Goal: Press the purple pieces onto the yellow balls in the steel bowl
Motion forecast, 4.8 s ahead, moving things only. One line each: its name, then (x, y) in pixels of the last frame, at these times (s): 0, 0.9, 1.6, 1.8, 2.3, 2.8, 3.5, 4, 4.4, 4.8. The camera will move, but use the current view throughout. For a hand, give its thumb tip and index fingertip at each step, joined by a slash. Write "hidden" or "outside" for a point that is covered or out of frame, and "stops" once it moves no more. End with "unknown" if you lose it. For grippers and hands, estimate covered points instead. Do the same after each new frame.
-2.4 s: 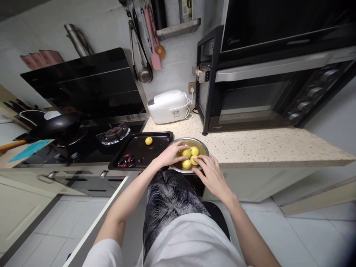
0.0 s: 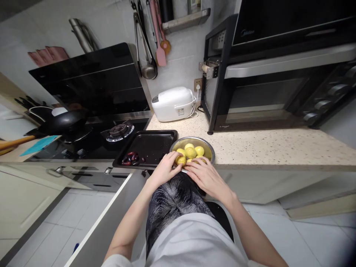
left hand: (182, 164)/(184, 159) (185, 169)/(189, 161) (189, 175)/(191, 163) (189, 175)/(191, 164) (188, 176)/(189, 164) (185, 175)/(186, 161) (186, 175)/(187, 162) (157, 164)/(158, 155) (144, 159)/(135, 150) (146, 160)/(141, 156)
right hand: (187, 173)/(181, 171) (195, 174)/(191, 170) (199, 172)/(196, 167) (199, 172)/(197, 165) (200, 173)/(197, 165) (192, 164)/(189, 154) (195, 161)/(189, 152) (202, 169)/(197, 158) (201, 171)/(195, 165) (200, 171)/(195, 166)

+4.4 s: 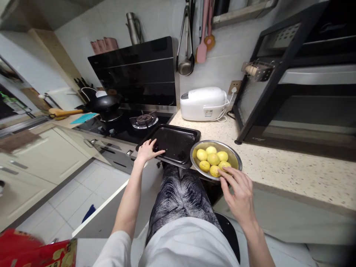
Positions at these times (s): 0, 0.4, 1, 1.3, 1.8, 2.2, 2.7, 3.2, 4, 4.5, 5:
dark purple date piece: hidden hidden hidden hidden hidden (215, 174) (226, 154) (221, 149) stops
left hand: (163, 151)/(156, 141) (164, 152)/(161, 147) (168, 147)/(170, 145) (174, 144)/(175, 140) (198, 178)/(204, 172) (197, 180)/(205, 176) (193, 182)/(201, 176) (197, 184)/(207, 179) stops
right hand: (222, 179)/(217, 171) (221, 179)/(216, 172) (221, 179)/(217, 173) (221, 179)/(215, 173) (205, 181)/(203, 172) (216, 176)/(213, 170) (226, 157)/(222, 153) (222, 152)/(217, 148) (221, 151)/(216, 150) (220, 152)/(216, 149) (222, 151)/(216, 147)

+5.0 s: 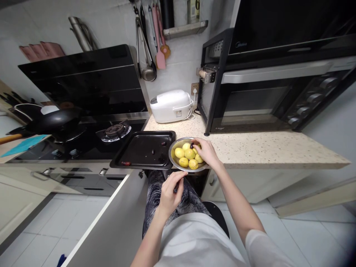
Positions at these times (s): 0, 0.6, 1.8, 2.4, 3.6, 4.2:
left hand: (181, 181)/(188, 174) (179, 177)/(173, 163) (181, 177)/(182, 164) (181, 178)/(183, 166) (182, 177)/(181, 164) (184, 182)/(180, 166)
right hand: (195, 145)/(190, 143) (186, 170)/(181, 169) (204, 153)/(200, 151) (202, 151)/(198, 149) (199, 153)/(196, 153) (179, 186)/(177, 183)

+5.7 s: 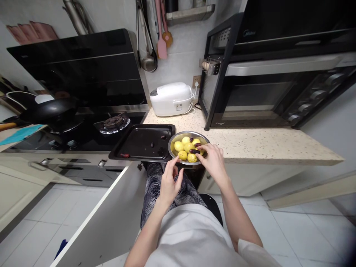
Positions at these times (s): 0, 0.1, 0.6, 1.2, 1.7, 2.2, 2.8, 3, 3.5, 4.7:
dark purple date piece: hidden hidden hidden (172, 180) (183, 148) stops
dark purple date piece: hidden hidden hidden hidden (161, 171) (163, 165) (172, 167) (176, 146) (184, 142) (184, 141)
left hand: (182, 170)/(179, 157) (181, 169)/(178, 157) (164, 169)/(164, 162) (163, 171)/(163, 163) (164, 171)/(158, 160) (169, 166)/(162, 161) (177, 166)/(175, 164) (175, 148)/(174, 146) (182, 142)/(184, 141) (151, 148)/(154, 143)
right hand: (198, 152)/(197, 150) (197, 153)/(195, 151) (173, 184)/(170, 186) (176, 181)/(172, 180) (185, 149)/(182, 149) (183, 148)/(179, 149) (195, 164)/(189, 163) (196, 167)/(190, 166) (191, 174)/(185, 174) (193, 174)/(186, 174)

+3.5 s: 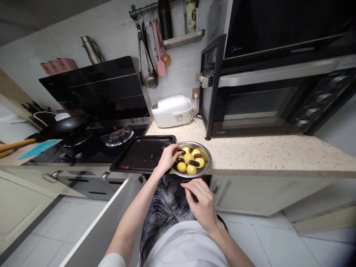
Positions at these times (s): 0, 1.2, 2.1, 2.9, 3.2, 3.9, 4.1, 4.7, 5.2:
left hand: (181, 153)/(182, 151) (151, 160)/(154, 154) (125, 168)/(128, 167) (126, 168)/(128, 166) (141, 156)/(143, 157) (146, 151)/(146, 150) (148, 149)/(149, 149) (163, 149)/(165, 147) (162, 147)/(165, 148)

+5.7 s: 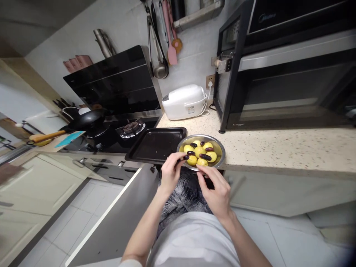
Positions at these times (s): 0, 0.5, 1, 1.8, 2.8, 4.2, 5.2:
small dark date piece: (185, 157) (203, 168) (207, 152) (197, 157) stops
red date piece: hidden hidden hidden hidden (195, 176) (192, 149) (192, 149)
left hand: (182, 159)/(187, 155) (186, 176)/(192, 170) (184, 177)/(189, 168) (187, 179)/(192, 172) (187, 179)/(189, 173) stops
right hand: (200, 174)/(195, 168) (206, 171)/(204, 165) (210, 155)/(208, 151) (201, 158)/(197, 156) (190, 176)/(189, 175) (201, 160)/(196, 159) (214, 146)/(208, 145)

